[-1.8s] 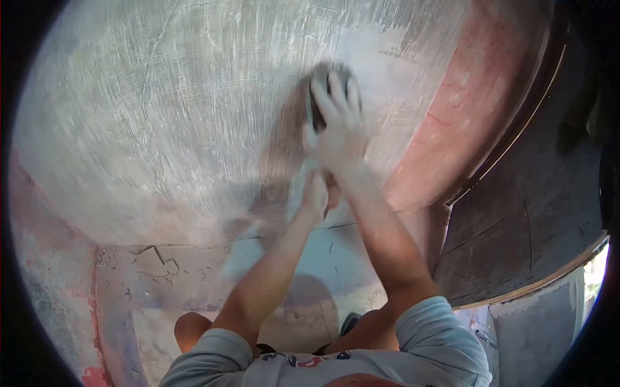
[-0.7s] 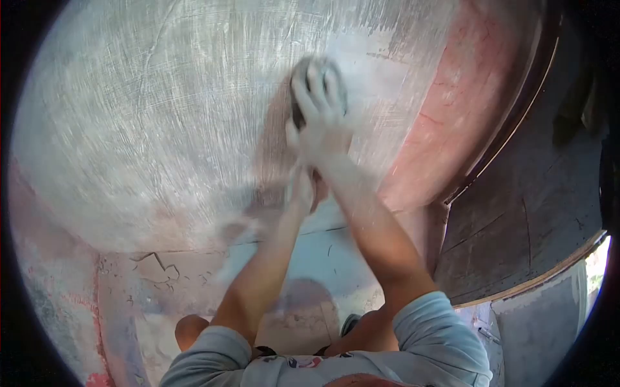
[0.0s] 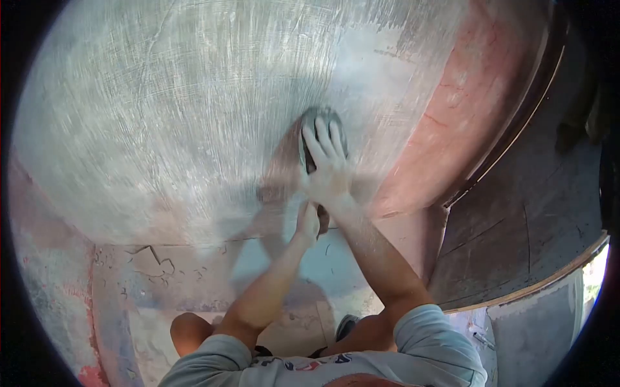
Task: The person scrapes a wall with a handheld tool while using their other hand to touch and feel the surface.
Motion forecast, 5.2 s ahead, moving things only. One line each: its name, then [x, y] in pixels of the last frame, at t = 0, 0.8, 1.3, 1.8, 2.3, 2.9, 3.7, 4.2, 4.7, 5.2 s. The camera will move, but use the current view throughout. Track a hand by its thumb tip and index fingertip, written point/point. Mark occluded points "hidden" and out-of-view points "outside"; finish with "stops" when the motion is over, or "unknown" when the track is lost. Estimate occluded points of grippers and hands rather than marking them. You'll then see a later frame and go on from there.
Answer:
oval metal trowel with wooden handle: [324, 155] [342, 69] [330, 118] [330, 147] [333, 153] [330, 156] [351, 75] [346, 86] [346, 116] [343, 140]
left hand: [316, 187]/[322, 207] [321, 117]/[329, 143] [320, 162]/[326, 182] [319, 180]/[327, 199] [325, 186]/[331, 208] [323, 189]/[330, 209] [334, 126]/[340, 153] [329, 139]/[339, 162] [328, 151]/[341, 175] [329, 168]/[341, 187]
right hand: [304, 158]/[307, 121] [313, 73]/[321, 34] [304, 125]/[313, 82] [310, 154]/[316, 112] [315, 156]/[319, 119] [310, 160]/[315, 119] [324, 84]/[331, 40] [316, 94]/[327, 51] [328, 120]/[329, 81] [319, 141]/[326, 105]

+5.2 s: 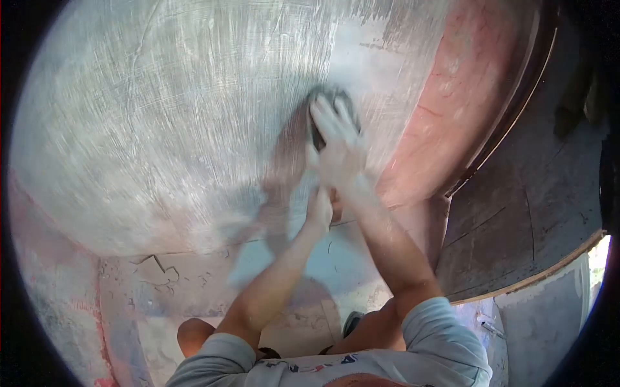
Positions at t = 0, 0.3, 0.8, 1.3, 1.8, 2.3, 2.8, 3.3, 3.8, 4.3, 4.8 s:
oval metal trowel with wooden handle: [334, 137] [349, 77] [343, 62] [348, 66] [326, 142] [329, 144] [344, 127] [351, 88] [352, 75] [335, 133] [332, 140]
left hand: [323, 167]/[336, 185] [340, 121]/[346, 146] [333, 106]/[339, 134] [337, 107]/[348, 130] [305, 171]/[318, 170] [338, 172]/[319, 148] [358, 135]/[368, 106] [367, 100]/[378, 68] [368, 86]/[378, 52] [350, 149]/[362, 116] [349, 154]/[356, 124]
right hand: [310, 141]/[314, 103] [326, 77]/[328, 38] [316, 67]/[320, 26] [323, 62]/[326, 25] [324, 164]/[348, 125] [341, 190]/[337, 174] [343, 171]/[332, 169] [351, 145]/[338, 140] [355, 128]/[346, 129] [336, 175]/[331, 161] [332, 181]/[330, 166]

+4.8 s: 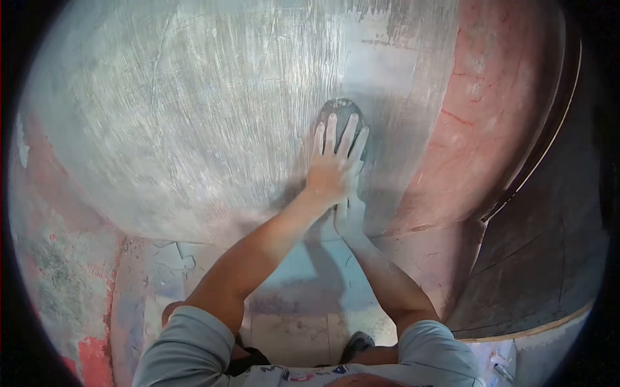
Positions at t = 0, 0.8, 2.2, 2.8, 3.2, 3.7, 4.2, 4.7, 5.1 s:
oval metal trowel with wooden handle: [343, 144] [353, 75] [336, 127] [337, 153] [360, 94] [367, 84] [367, 72] [359, 123] [362, 121]
left hand: [358, 159]/[365, 127] [375, 85]/[376, 47] [353, 149]/[362, 114] [351, 175]/[360, 142] [378, 118]/[385, 75] [384, 102]/[389, 64] [387, 86]/[392, 53] [373, 142]/[379, 104] [376, 143]/[383, 103]
right hand: [343, 188]/[344, 173] [360, 129]/[348, 134] [341, 171]/[338, 161] [328, 195]/[320, 186] [354, 150]/[352, 157] [369, 146]/[359, 137] [369, 129]/[360, 129] [361, 172]/[353, 170] [363, 175]/[358, 170]

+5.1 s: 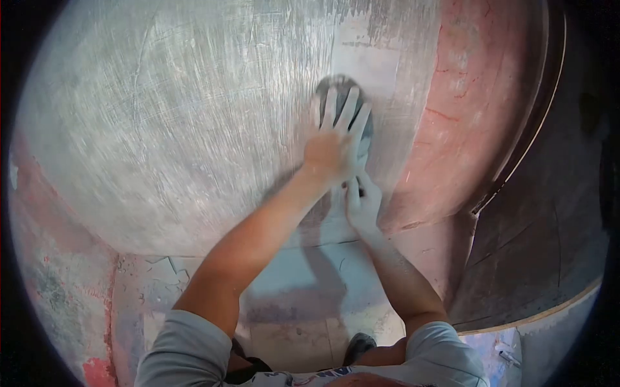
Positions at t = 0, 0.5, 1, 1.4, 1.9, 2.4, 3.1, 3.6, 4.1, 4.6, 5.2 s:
oval metal trowel with wooden handle: [346, 125] [343, 118] [345, 99] [349, 66] [341, 78] [344, 71] [342, 95] [339, 80] [341, 77] [338, 89] [339, 81]
left hand: [361, 146]/[367, 106] [358, 139]/[365, 100] [361, 119]/[369, 77] [366, 79]/[372, 40] [356, 94]/[365, 55] [360, 86]/[369, 46] [354, 117]/[368, 73] [358, 94]/[361, 55] [361, 86]/[360, 49] [356, 101]/[358, 58] [358, 100]/[363, 60]
right hand: [350, 179]/[345, 174] [346, 170]/[341, 166] [351, 155]/[344, 148] [354, 123]/[344, 118] [344, 133]/[335, 130] [346, 126]/[338, 118] [341, 149]/[338, 132] [347, 134]/[336, 136] [352, 129]/[343, 134] [348, 140]/[338, 138] [343, 138]/[333, 141]

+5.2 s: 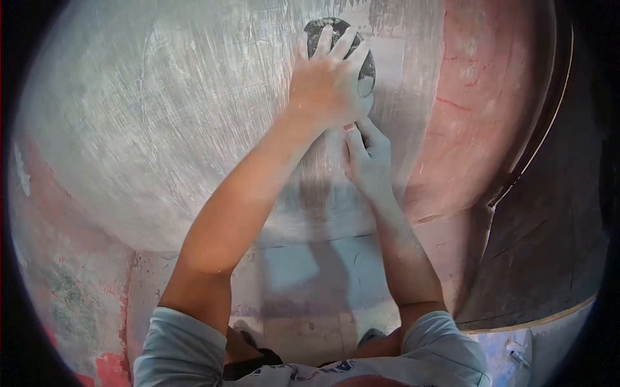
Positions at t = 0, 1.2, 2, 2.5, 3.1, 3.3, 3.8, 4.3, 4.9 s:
oval metal trowel with wooden handle: [342, 73] [354, 110] [358, 111] [357, 125] [348, 67] [350, 79] [359, 112] [357, 122] [351, 61]
left hand: [363, 91]/[365, 50] [373, 133]/[378, 91] [375, 129]/[379, 88] [370, 144]/[377, 103] [252, 148]/[228, 115] [252, 151]/[229, 116] stops
right hand: [349, 131]/[339, 134] [345, 173]/[353, 167] [358, 164]/[360, 163] [354, 167]/[376, 135] [353, 108]/[368, 71] [351, 121]/[372, 88] [360, 152]/[378, 122] [352, 167]/[370, 137] [348, 105]/[373, 69]

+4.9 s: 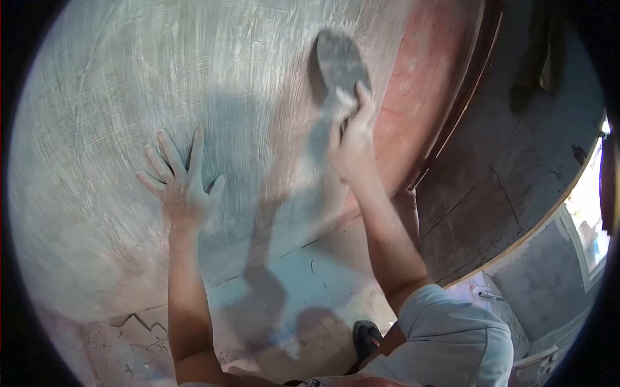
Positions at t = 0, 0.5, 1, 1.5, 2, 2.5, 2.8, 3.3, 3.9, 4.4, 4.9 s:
oval metal trowel with wooden handle: [346, 78] [351, 101] [357, 86] [359, 65] [357, 71] [364, 64] [347, 110] [336, 134] [355, 75] [361, 54] [348, 106]
right hand: [339, 119]/[366, 88] [347, 138]/[370, 110] [350, 133]/[374, 102] [360, 109]/[382, 73] [358, 114]/[380, 78] [358, 113]/[378, 83] [344, 148]/[370, 116] [336, 174]/[358, 143] [354, 119]/[378, 85] [355, 100]/[382, 66] [342, 144]/[366, 114]

